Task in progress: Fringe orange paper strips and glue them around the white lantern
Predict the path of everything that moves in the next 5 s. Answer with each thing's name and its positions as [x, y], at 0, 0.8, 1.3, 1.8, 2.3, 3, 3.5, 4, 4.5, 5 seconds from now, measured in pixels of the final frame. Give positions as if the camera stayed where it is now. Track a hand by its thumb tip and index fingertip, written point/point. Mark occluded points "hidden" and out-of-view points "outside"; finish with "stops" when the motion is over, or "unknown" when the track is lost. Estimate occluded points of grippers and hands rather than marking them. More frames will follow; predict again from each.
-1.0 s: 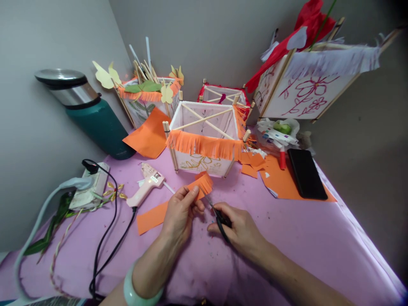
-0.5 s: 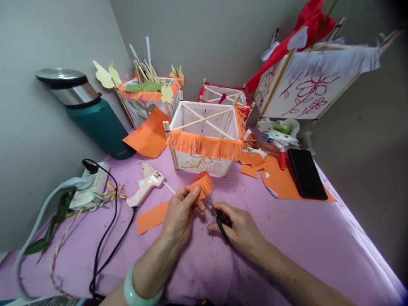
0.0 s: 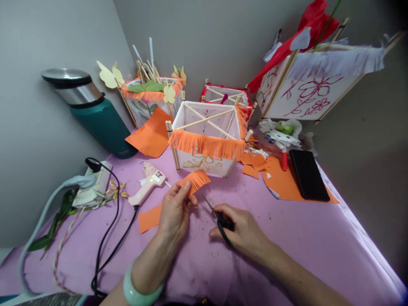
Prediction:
left hand: [192, 183]/[189, 187] [197, 184]/[194, 189] [201, 186]/[197, 191] [201, 186]/[197, 191] [204, 187]/[200, 192] [204, 187]/[200, 192] [203, 186]/[200, 192] [196, 184]/[193, 188] stops
right hand: [208, 234]/[213, 219] [209, 230]/[214, 219] [209, 228]/[213, 218] [209, 226]/[213, 217] [209, 228]/[213, 214] [210, 224]/[213, 215] [209, 226]/[213, 215] stops

